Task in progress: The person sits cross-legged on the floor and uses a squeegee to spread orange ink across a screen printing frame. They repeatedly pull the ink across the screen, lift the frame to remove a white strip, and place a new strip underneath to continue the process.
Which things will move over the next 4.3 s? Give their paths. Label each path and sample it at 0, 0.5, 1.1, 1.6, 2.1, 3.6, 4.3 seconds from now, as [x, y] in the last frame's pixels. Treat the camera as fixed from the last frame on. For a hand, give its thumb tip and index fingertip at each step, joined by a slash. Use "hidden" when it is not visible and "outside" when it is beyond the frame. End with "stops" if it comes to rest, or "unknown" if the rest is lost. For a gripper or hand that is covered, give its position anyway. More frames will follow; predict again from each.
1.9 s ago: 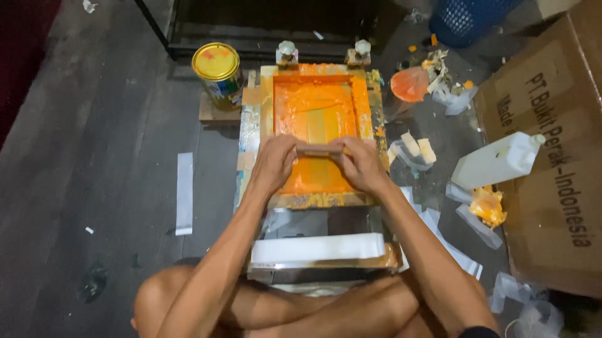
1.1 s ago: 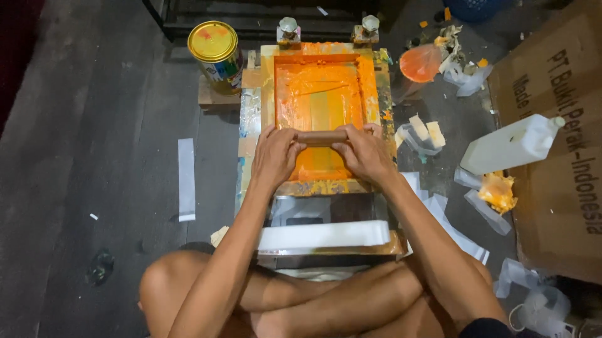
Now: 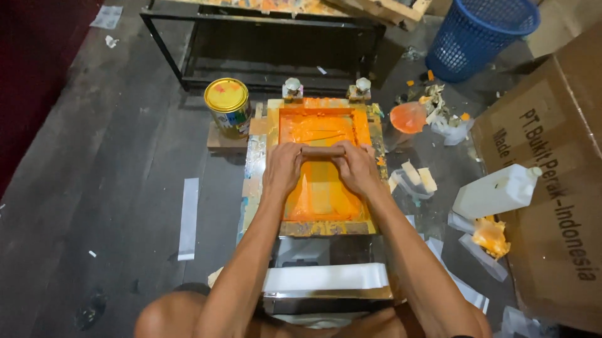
wooden squeegee: [322, 152] [321, 187] [322, 203] [320, 147] [321, 192] [320, 180] [321, 172]
left hand: [300, 157]/[307, 152] [298, 191]/[305, 185] [299, 208]/[303, 204] [297, 153]/[305, 145] [297, 195]/[305, 186] [301, 189]/[300, 185] [299, 179]/[305, 176]
right hand: [338, 156]/[335, 154] [334, 191]/[333, 190] [340, 208]/[335, 200] [336, 150]/[331, 146] [338, 192]/[332, 192] [336, 185]/[336, 185] [337, 178]/[336, 176]

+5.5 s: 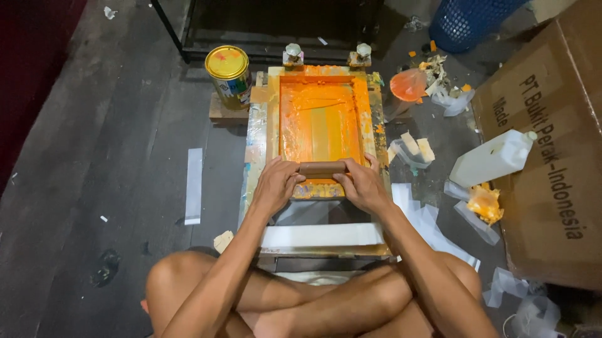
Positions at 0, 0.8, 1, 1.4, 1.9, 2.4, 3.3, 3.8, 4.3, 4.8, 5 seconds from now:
wooden squeegee: [322, 169] [320, 128] [321, 152] [322, 172] [318, 121] [321, 148] [321, 121] [321, 150] [323, 169] [320, 119] [320, 125]
left hand: [302, 178]/[303, 173] [301, 137]/[302, 136] [302, 160]/[305, 157] [302, 180]/[302, 176] [298, 128]/[299, 126] [301, 156]/[302, 152] [299, 128]/[304, 124] [300, 158]/[303, 154] [304, 179]/[299, 181] [298, 127]/[305, 123] [297, 131]/[305, 129]
right hand: [337, 176]/[337, 173] [336, 134]/[335, 133] [337, 157]/[335, 156] [338, 179]/[338, 174] [334, 128]/[333, 125] [336, 154]/[336, 153] [336, 127]/[335, 123] [336, 154]/[335, 153] [339, 177]/[340, 171] [335, 125]/[335, 122] [336, 129]/[335, 127]

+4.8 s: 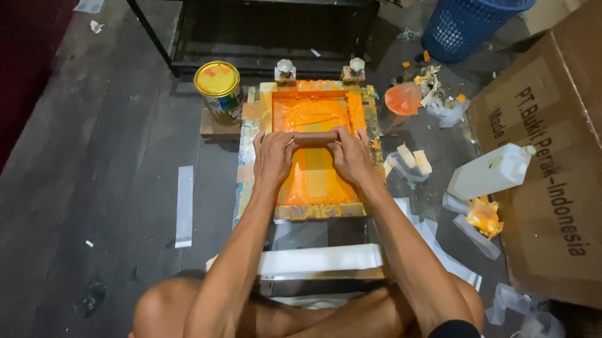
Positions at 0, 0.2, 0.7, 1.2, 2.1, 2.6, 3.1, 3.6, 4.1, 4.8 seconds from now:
wooden squeegee: [315, 138] [315, 144] [319, 193] [318, 149] [319, 189] [361, 171] stops
wooden screen printing frame with orange ink: [315, 148] [315, 148] [315, 148] [315, 148] [315, 148] [315, 148] [313, 148] [315, 133] [321, 112] [320, 115]
white strip: hidden hidden hidden hidden hidden hidden hidden [315, 239] [315, 239] [290, 228]
left hand: [292, 145]/[300, 142] [291, 149]/[299, 147] [296, 203]/[299, 200] [296, 157]/[298, 157] [298, 199]/[297, 196] [298, 208]/[280, 178] [287, 227]/[261, 185] [283, 196]/[254, 163] [271, 157]/[243, 128] [272, 163]/[242, 132]
right hand: [330, 144]/[330, 141] [331, 148]/[330, 146] [337, 197]/[335, 194] [335, 156]/[333, 153] [337, 199]/[335, 190] [365, 189]/[372, 187] [362, 189]/[376, 199] [409, 198]/[385, 194] [320, 237]/[321, 229] [322, 232]/[321, 225]

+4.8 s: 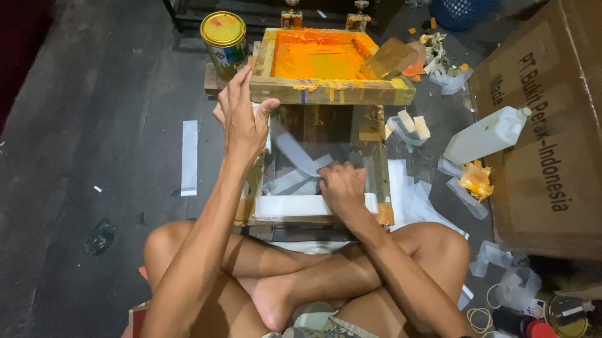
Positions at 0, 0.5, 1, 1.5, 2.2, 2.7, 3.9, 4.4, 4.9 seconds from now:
wooden screen printing frame with orange ink: [327, 64] [321, 96] [318, 102] stops
white strip: [297, 155] [317, 183] [302, 170] [158, 162] [182, 150] [185, 151] [189, 158] stops
white strip: hidden hidden hidden hidden hidden hidden [294, 207] [312, 207] [316, 204]
left hand: [280, 101]/[252, 71] [281, 164]/[268, 141] [258, 169]/[248, 144] [181, 159]/[190, 168] [192, 171]/[186, 167] [187, 180]/[187, 177] [281, 197]/[282, 186] [291, 204]/[292, 197] [291, 195]/[293, 197]
right hand: [322, 183]/[321, 178] [365, 177]/[356, 178] [345, 165]/[341, 163] [189, 195]/[188, 177] [194, 173]/[199, 167] [201, 180]/[203, 175] [307, 193]/[302, 186] [316, 210]/[318, 195] [336, 202]/[334, 199]

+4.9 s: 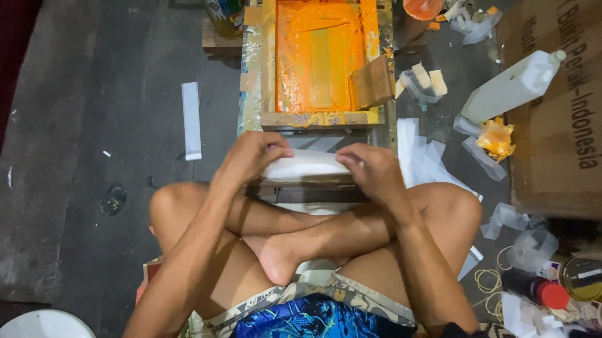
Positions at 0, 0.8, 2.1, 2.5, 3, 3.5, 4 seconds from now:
wooden screen printing frame with orange ink: [320, 54] [319, 56] [322, 3] [320, 2] [321, 1] [318, 40] [317, 50]
white strip: [315, 160] [343, 149] [317, 93] [317, 91] [316, 91] [318, 121] hidden
left hand: [290, 151]/[292, 153] [273, 132]/[261, 109] [260, 45]/[238, 23] [259, 44]/[239, 25] [259, 44]/[240, 26] [272, 115]/[258, 100] [273, 130]/[267, 114]
right hand: [337, 158]/[335, 155] [386, 152]/[383, 142] [312, 135]/[316, 122] [315, 138]/[317, 123] [319, 137]/[316, 119] [327, 147]/[322, 132] [333, 146]/[327, 130]

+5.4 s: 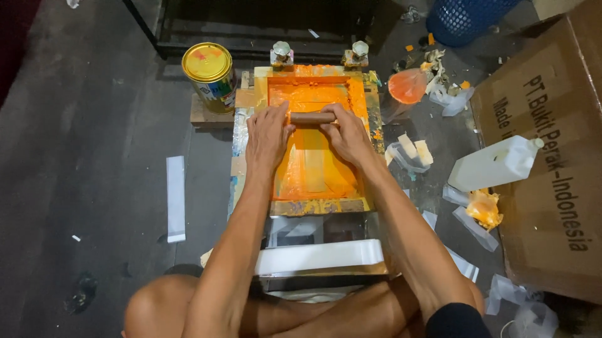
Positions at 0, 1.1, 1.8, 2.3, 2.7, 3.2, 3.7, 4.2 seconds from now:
wooden squeegee: [312, 117] [320, 202] [314, 117] [319, 196] [319, 187] [312, 112] [317, 186] [318, 197]
left hand: [293, 126]/[289, 105] [295, 199]/[297, 194] [288, 126]/[296, 121] [291, 192]/[298, 183] [293, 182]/[298, 178] [287, 121]/[294, 114] [290, 180]/[297, 171] [291, 192]/[297, 189]
right hand: [325, 124]/[321, 113] [330, 196]/[326, 195] [329, 121]/[325, 120] [327, 190]/[326, 186] [327, 182]/[323, 178] [330, 117]/[323, 116] [329, 181]/[326, 174] [331, 195]/[327, 192]

